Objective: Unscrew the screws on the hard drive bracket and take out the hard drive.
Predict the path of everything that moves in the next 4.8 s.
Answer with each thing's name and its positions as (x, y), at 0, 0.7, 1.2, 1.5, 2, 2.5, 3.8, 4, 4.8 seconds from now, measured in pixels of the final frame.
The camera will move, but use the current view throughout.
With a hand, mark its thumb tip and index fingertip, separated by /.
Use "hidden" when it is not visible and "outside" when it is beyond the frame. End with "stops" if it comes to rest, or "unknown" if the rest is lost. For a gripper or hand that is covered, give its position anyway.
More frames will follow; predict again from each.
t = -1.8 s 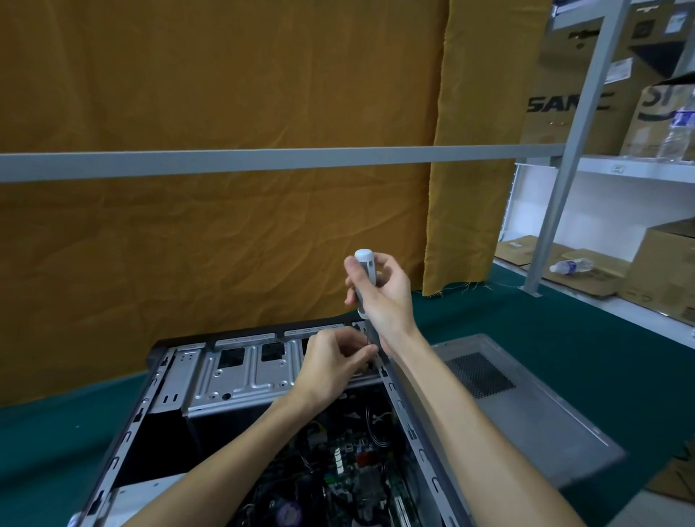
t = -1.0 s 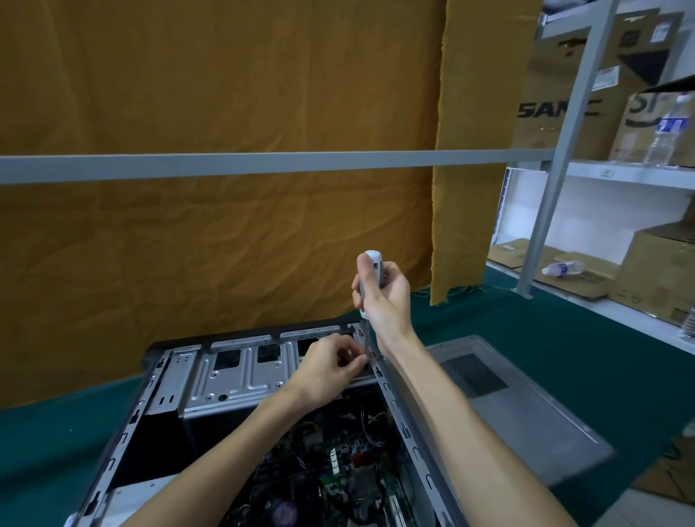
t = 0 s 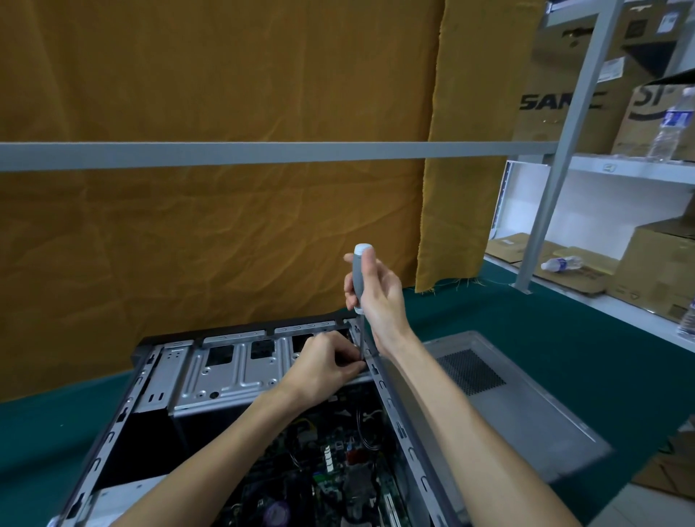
grey and white screwdriver: (359, 278) (358, 280) (353, 279) (378, 270) (360, 316) (409, 319) (404, 381) hidden hidden
left hand: (363, 361)/(358, 366) (363, 361)/(359, 366) (363, 362)/(359, 366) (364, 360)/(364, 364) (336, 314)/(343, 324) (342, 341)/(338, 316) (335, 420)/(337, 352) (334, 410)/(337, 350) (334, 400)/(336, 348)
right hand: (363, 251)/(344, 266) (364, 254)/(338, 270) (353, 259)/(344, 282) (370, 244)/(357, 265) (339, 318)/(349, 328) (408, 330)/(408, 326) (397, 329)/(400, 334) (354, 351)/(354, 367) (357, 390)/(339, 398)

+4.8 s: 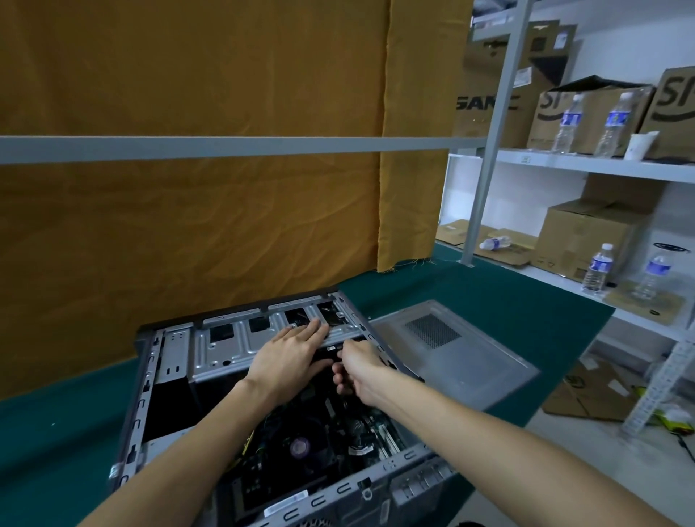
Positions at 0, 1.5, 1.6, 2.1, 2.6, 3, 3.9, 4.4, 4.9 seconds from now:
hard drive: hidden hidden hidden hidden hidden hidden (324, 351) (355, 379) (414, 399)
left hand: (332, 355)/(328, 314) (332, 355)/(328, 314) (332, 355)/(328, 314) (332, 355)/(328, 314) (332, 356)/(328, 315) (332, 356)/(329, 315) (331, 359)/(328, 318) (315, 399)/(338, 336) (320, 387)/(355, 330)
right hand: (350, 346)/(335, 355) (354, 359)/(340, 353) (351, 357)/(336, 353) (349, 356)/(337, 354) (353, 359)/(340, 354) (352, 359)/(340, 356) (329, 351)/(327, 340) (342, 380)/(338, 371) (371, 353)/(353, 370)

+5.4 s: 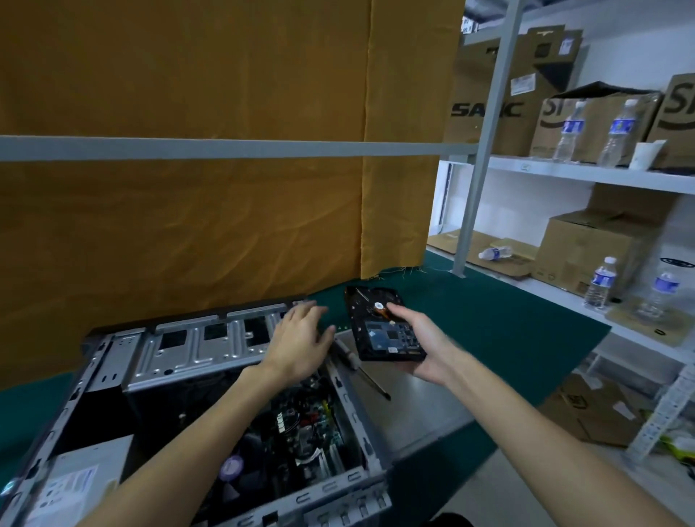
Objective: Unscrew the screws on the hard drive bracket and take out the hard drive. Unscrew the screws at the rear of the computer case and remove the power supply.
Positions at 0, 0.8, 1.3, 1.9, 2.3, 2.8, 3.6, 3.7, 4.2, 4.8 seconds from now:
grey and white screwdriver: (346, 355) (346, 355) (346, 355) (346, 355) (346, 355) (342, 348) (242, 381) (228, 423) (233, 418) outside
hard drive: (382, 324) (403, 338) (388, 346) (417, 323) (417, 324) (421, 329) stops
left hand: (332, 324)/(325, 305) (335, 327)/(329, 318) (330, 323)/(324, 303) (328, 322)/(315, 295) (328, 321)/(315, 295) (328, 314)/(319, 300) (172, 440)/(190, 415) (140, 476)/(163, 452) outside outside
right hand: (379, 311)/(370, 322) (403, 332)/(406, 312) (373, 361)/(394, 338) (397, 329)/(420, 315) (399, 330)/(420, 318) (334, 358)/(353, 343) (238, 373)/(267, 364) (220, 419)/(244, 411) (224, 425)/(245, 378) outside

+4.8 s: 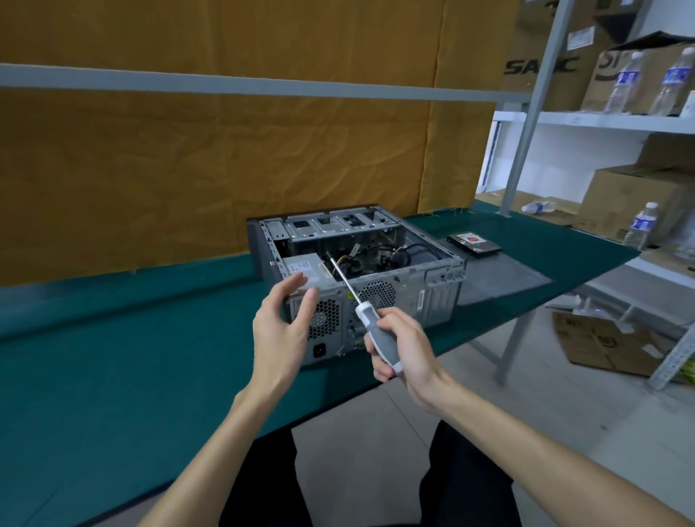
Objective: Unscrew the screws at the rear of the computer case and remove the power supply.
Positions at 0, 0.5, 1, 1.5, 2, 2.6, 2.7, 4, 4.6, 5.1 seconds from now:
grey and white screwdriver: (380, 337) (351, 396) (350, 390) (346, 386) (332, 381) (332, 378) (337, 376) (332, 386) stops
left hand: (315, 289)/(308, 276) (313, 312)/(310, 313) (310, 308)/(304, 308) (309, 304)/(307, 309) (309, 307)/(315, 311) (308, 307)/(316, 306) (309, 305)/(320, 304) (315, 305)/(327, 303) (313, 309)/(320, 312) (313, 308)/(316, 311)
right hand: (376, 319)/(370, 326) (341, 358)/(346, 376) (339, 355)/(344, 373) (331, 356)/(310, 374) (318, 342)/(314, 364) (299, 340)/(302, 360) (312, 333)/(290, 371) (311, 345)/(304, 367) (314, 357)/(311, 369) (310, 368)/(312, 375)

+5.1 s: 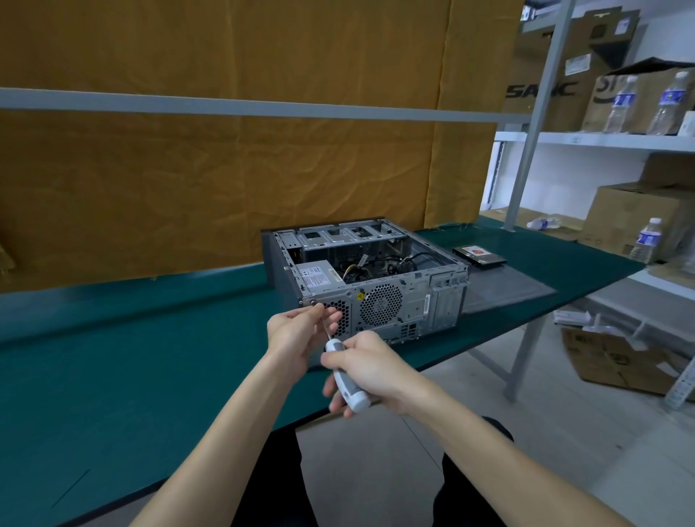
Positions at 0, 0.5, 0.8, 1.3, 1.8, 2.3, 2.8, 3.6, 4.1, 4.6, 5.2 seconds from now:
grey and white screwdriver: (346, 376) (344, 376) (347, 372) (349, 358) (339, 360) (341, 357) (341, 362) (336, 367) (333, 376) (350, 379) (356, 381)
small silver screw: hidden hidden hidden hidden hidden hidden hidden hidden hidden (289, 345) (286, 360)
left hand: (325, 309)/(328, 312) (328, 306)/(336, 308) (322, 304)/(332, 310) (314, 296)/(322, 297) (314, 292)/(318, 302) (313, 290)/(321, 298) (314, 293)/(319, 301) (310, 292)/(314, 302) (306, 297)/(312, 300) (283, 344)/(288, 343) (281, 365)/(284, 362)
right hand: (324, 360)/(326, 367) (309, 361)/(326, 360) (325, 353)/(324, 364) (315, 337)/(317, 341) (313, 334)/(317, 341) (310, 335)/(320, 346) (313, 333)/(317, 343) (306, 352)/(321, 355) (309, 354)/(319, 362) (334, 383)/(339, 378) (342, 384)/(348, 385)

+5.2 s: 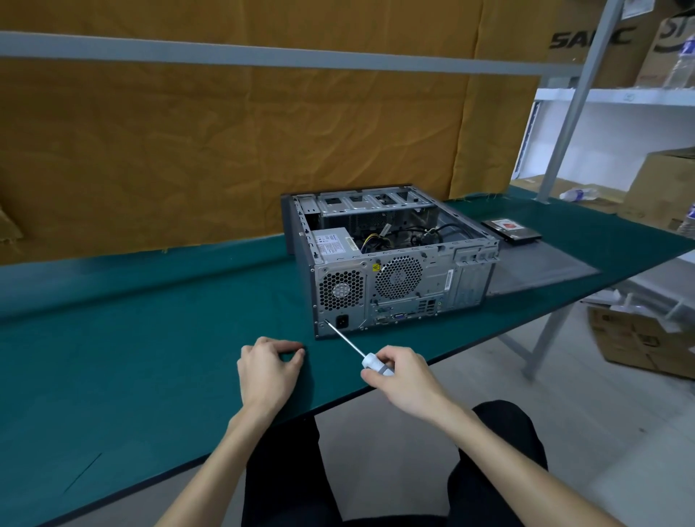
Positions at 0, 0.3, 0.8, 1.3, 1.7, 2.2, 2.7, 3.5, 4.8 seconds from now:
grey and white screwdriver: (379, 367) (377, 369) (367, 368) (366, 386) (353, 381) (348, 389) (341, 384) (342, 390) (343, 383)
left hand: (298, 347)/(301, 343) (293, 334)/(300, 329) (337, 325)/(338, 324) (334, 323)/(333, 321) (335, 318)/(338, 331) (338, 325)/(344, 331) (335, 324)/(340, 330) (339, 328)/(342, 331) (335, 322)/(339, 322)
right hand: (363, 371)/(370, 372) (361, 370)/(367, 374) (353, 369)/(362, 382) (343, 362)/(341, 380) (331, 352)/(325, 371) (330, 379)/(337, 375) (316, 369)/(334, 367) (320, 374)/(332, 371) (314, 361)/(322, 370)

